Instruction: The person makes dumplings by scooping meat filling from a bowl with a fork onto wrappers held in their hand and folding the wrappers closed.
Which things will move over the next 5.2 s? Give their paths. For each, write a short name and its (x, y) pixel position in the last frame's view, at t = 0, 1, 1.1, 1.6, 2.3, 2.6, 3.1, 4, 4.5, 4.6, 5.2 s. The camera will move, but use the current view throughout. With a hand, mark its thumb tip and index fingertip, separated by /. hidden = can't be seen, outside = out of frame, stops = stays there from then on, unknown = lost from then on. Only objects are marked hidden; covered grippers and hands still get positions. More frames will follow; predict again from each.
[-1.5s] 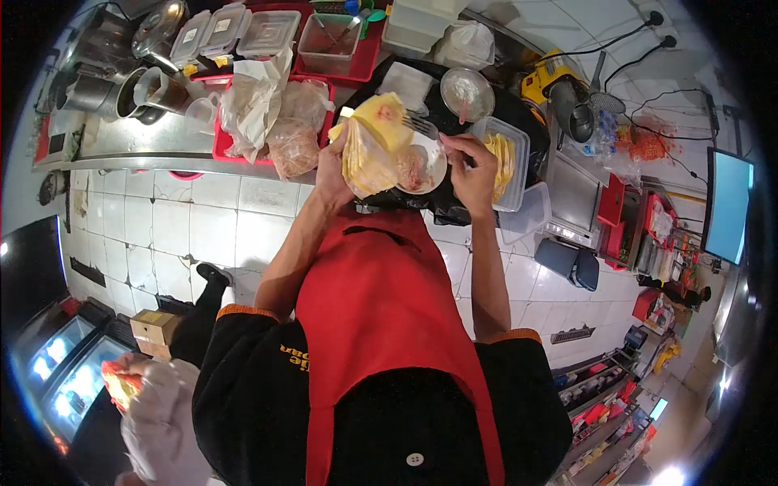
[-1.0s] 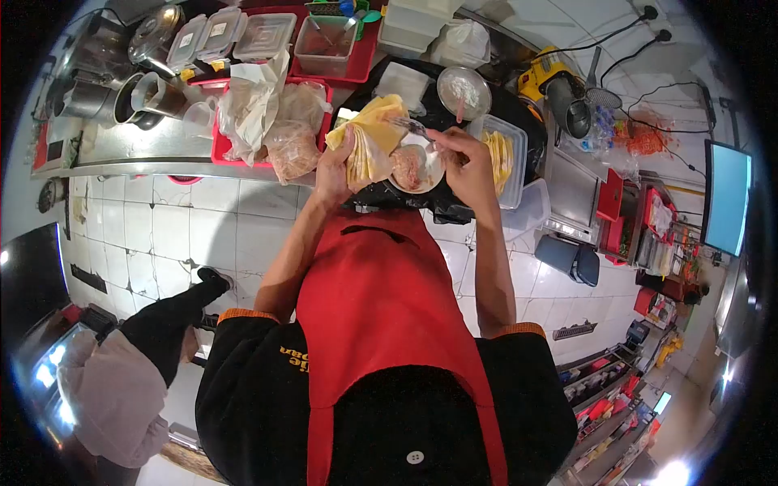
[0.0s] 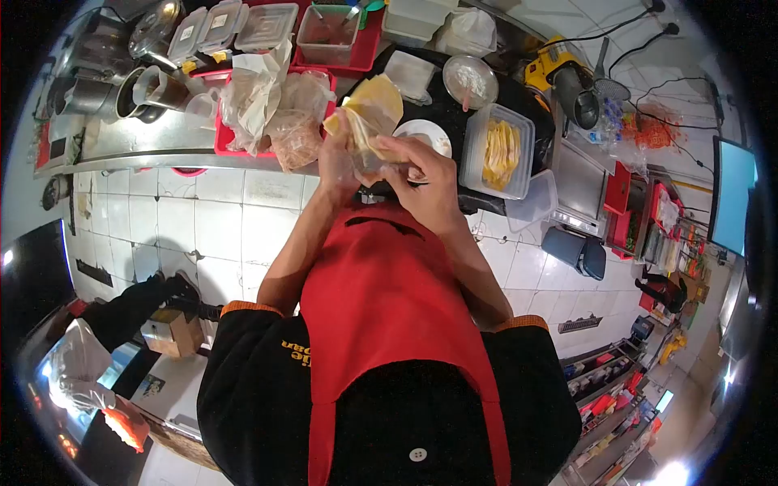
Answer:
metal fork: (403, 141) (431, 172) (433, 168) (438, 166) (445, 122) (441, 119) (438, 124) (434, 161) (436, 163) (440, 170) (427, 122)
stack of yellow dumpling wrappers: (368, 124) (346, 132) (346, 132) (347, 133) (376, 127) (393, 136) (369, 124) (334, 126) (343, 134) (345, 134) (390, 143)
left hand: (340, 110)/(365, 106) (304, 116)/(334, 103) (306, 116)/(338, 104) (305, 116)/(339, 103) (345, 108)/(379, 100) (358, 114)/(387, 110) (323, 103)/(365, 88) (294, 114)/(318, 101) (305, 119)/(333, 105) (306, 117)/(335, 104) (357, 115)/(388, 112)
right hand: (385, 164)/(391, 140) (446, 167)/(446, 165) (447, 164)/(448, 163) (453, 158)/(454, 160) (463, 130)/(457, 119) (459, 124)/(450, 115) (458, 132)/(453, 122) (445, 162)/(443, 160) (451, 164)/(446, 161) (456, 168)/(451, 164) (445, 130)/(439, 119)

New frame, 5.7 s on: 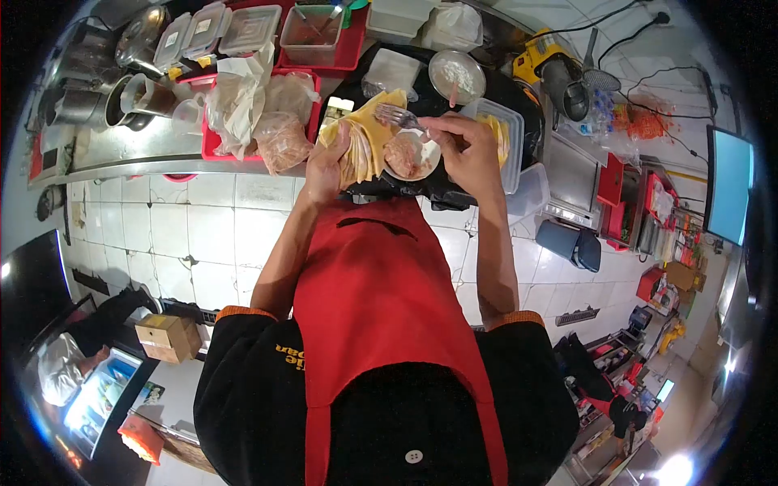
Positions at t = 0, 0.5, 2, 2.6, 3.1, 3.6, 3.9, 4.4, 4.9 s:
metal fork: (411, 120) (403, 122) (534, 144) (425, 170) (426, 164) (428, 138) (416, 123) (421, 119) (411, 125)
stack of yellow dumpling wrappers: (365, 137) (354, 129) (353, 124) hidden hidden hidden hidden hidden hidden
stack of yellow dumpling wrappers: hidden hidden hidden (353, 148) (350, 146) (355, 145) (378, 136) (370, 129) (360, 121)
left hand: (336, 122)/(365, 113) (300, 105)/(343, 90) (320, 97)/(368, 81) (341, 129)/(352, 126) (339, 127)/(350, 124) (341, 127)/(355, 125) (361, 113)/(384, 109) (361, 117)/(379, 114) (332, 101)/(361, 89)
right hand: (437, 130)/(424, 120) (433, 131)/(414, 117) (524, 157)/(541, 140) (439, 172)/(438, 169) (437, 157)/(438, 156) (449, 143)/(443, 138) (435, 134)/(429, 126) (445, 127)/(434, 118) (439, 133)/(427, 122)

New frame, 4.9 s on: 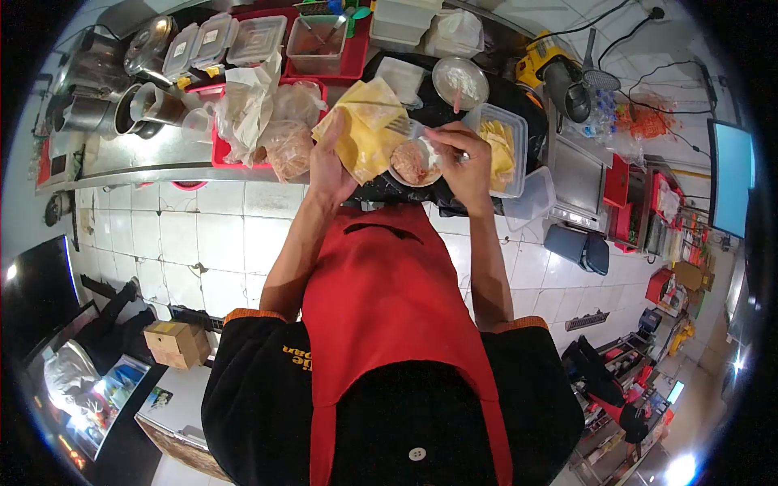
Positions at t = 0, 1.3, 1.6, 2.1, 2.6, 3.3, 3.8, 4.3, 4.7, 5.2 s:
metal fork: (416, 130) (375, 158) (429, 171) (429, 171) (435, 167) (429, 163) (434, 158) (440, 161) (444, 174) (416, 134)
stack of yellow dumpling wrappers: (366, 128) (357, 132) (330, 132) (337, 138) (336, 140) (340, 141) (346, 145) (352, 145) (345, 145) (380, 150)
left hand: (339, 108)/(367, 96) (326, 114)/(353, 103) (303, 120)/(325, 103) (315, 124)/(332, 109) (314, 125)/(332, 109) (317, 124)/(337, 112) (325, 129)/(346, 116) (327, 127)/(351, 118) (322, 128)/(343, 119) (361, 127)/(385, 120)
right hand: (443, 137)/(431, 127) (389, 169)/(383, 154) (448, 173)/(443, 172) (438, 160)/(440, 161) (444, 156)/(447, 158) (440, 156)/(441, 156) (444, 155)/(445, 154) (451, 158)/(453, 160) (458, 178)/(451, 170) (439, 143)/(425, 131)

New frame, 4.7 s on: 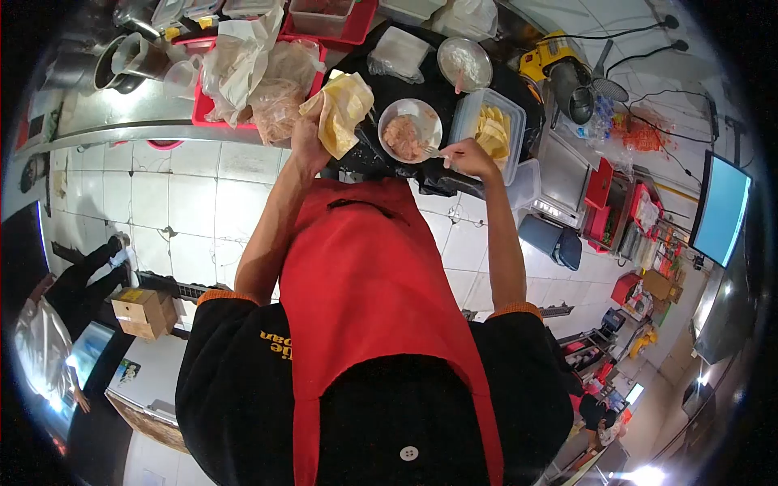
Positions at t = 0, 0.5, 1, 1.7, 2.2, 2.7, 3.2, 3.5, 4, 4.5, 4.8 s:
metal fork: (436, 153) (424, 110) (425, 100) (429, 103) (425, 121) (421, 145) (426, 140) (424, 139) (428, 136) (430, 123) (432, 121)
stack of yellow dumpling wrappers: (343, 112) (383, 121) (378, 109) (380, 114) (336, 94) (336, 103) (323, 103) (322, 104) (339, 110) stops
left hand: (320, 91)/(343, 84) (367, 94)/(393, 90) (363, 93)/(378, 83) (377, 103)/(386, 88) (304, 64)/(345, 45) (310, 72)/(347, 56) (295, 75)/(334, 56) (294, 76)/(332, 57) (315, 80)/(349, 65) unknown
right hand: (450, 159)/(444, 149) (447, 122)/(436, 108) (455, 118)/(441, 104) (429, 114)/(430, 104) (436, 133)/(433, 123) (439, 143)/(439, 143) (441, 135)/(443, 133) stops

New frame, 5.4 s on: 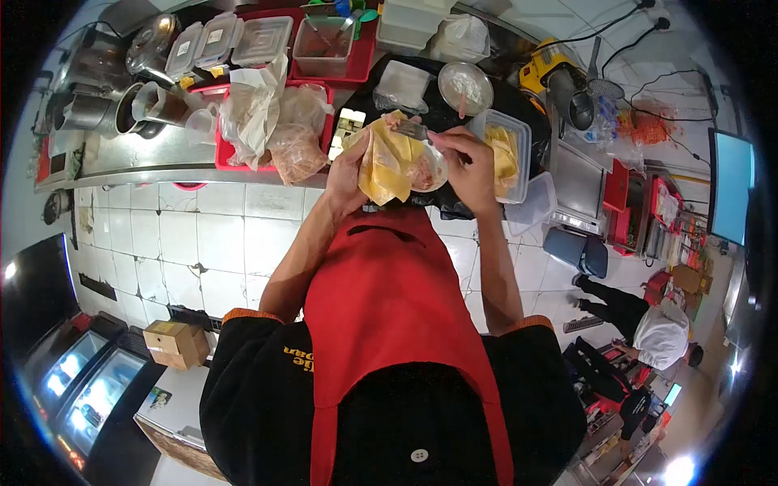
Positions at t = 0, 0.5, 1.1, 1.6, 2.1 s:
metal fork: (421, 132) (423, 132) (430, 131) (468, 166) (448, 203)
stack of yellow dumpling wrappers: (387, 158) (385, 155) (367, 148) hidden hidden
left hand: (367, 127)/(394, 119) (373, 150)/(384, 125) (346, 111)/(382, 98) (378, 141)/(370, 144) (493, 141)/(491, 126)
right hand: (444, 145)/(432, 133) (455, 142)/(437, 133) (447, 148)/(442, 137) (467, 178)/(464, 178) (451, 213)/(450, 215)

